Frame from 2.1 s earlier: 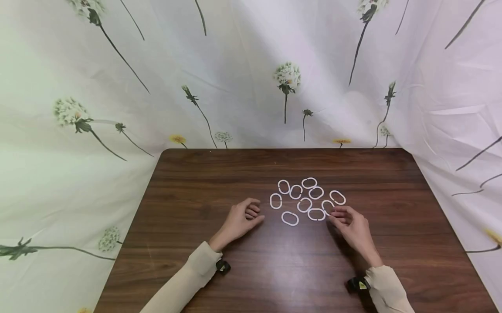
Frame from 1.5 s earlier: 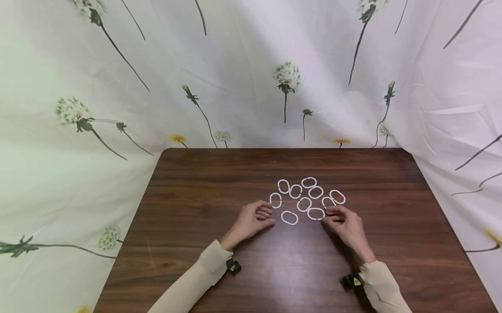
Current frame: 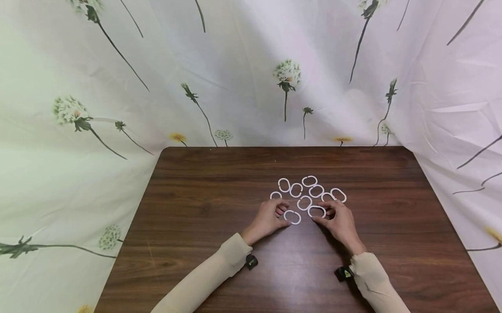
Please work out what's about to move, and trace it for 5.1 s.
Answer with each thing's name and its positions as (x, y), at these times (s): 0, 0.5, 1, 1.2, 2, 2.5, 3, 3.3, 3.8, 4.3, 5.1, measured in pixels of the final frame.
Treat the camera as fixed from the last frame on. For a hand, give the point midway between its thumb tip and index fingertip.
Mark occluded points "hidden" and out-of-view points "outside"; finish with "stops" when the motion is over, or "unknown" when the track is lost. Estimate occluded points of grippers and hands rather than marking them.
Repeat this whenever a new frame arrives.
white plastic oval ring: (316, 212) (317, 212) (316, 212) (316, 212) (315, 215) (316, 214) (315, 211) (313, 208) (308, 207) (305, 207) (303, 207)

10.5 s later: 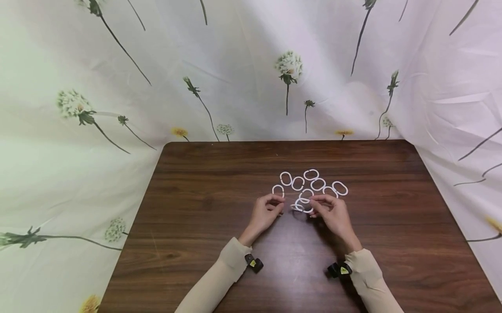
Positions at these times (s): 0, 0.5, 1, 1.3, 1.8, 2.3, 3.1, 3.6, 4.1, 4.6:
white plastic oval ring: (297, 208) (292, 214) (291, 217) (294, 221) (295, 220) (293, 215) (291, 210) stops
white plastic oval ring: (304, 205) (300, 210) (299, 211) (299, 211) (298, 209) (293, 205) (290, 204) stops

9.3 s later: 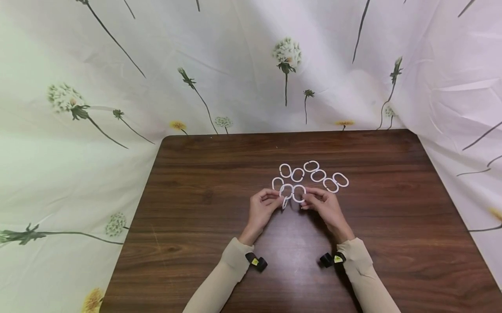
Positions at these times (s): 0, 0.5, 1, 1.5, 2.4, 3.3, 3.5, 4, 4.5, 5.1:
white plastic oval ring: (299, 194) (299, 193) (299, 192) (298, 193) (299, 187) (299, 183) (297, 185) (292, 188) (290, 189) (285, 189)
right hand: (294, 192) (294, 190) (294, 190) (293, 190) (292, 187) (293, 184) (291, 185) (285, 190) (284, 192) (296, 180)

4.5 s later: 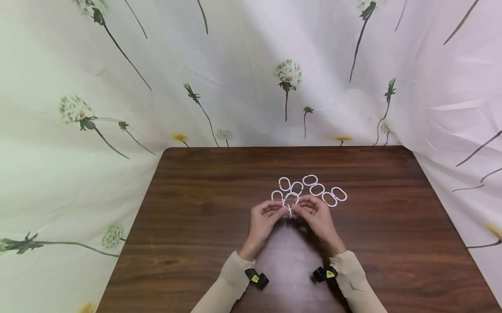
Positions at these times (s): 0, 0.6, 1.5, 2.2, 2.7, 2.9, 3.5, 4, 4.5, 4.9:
white plastic oval ring: (290, 215) (285, 219) (280, 217) (272, 211) (272, 210) (273, 211) (271, 213) (271, 215) stops
white plastic oval ring: (289, 210) (283, 210) (277, 210) (272, 203) (273, 201) (274, 200) (273, 202) (273, 203) stops
white plastic oval ring: (290, 201) (285, 201) (277, 198) (271, 195) stops
left hand: (275, 206) (269, 206) (262, 204) stops
right hand: (284, 204) (296, 192) (283, 198) (274, 198) (267, 197) (267, 196) (266, 198) (267, 199) (270, 196) (270, 192)

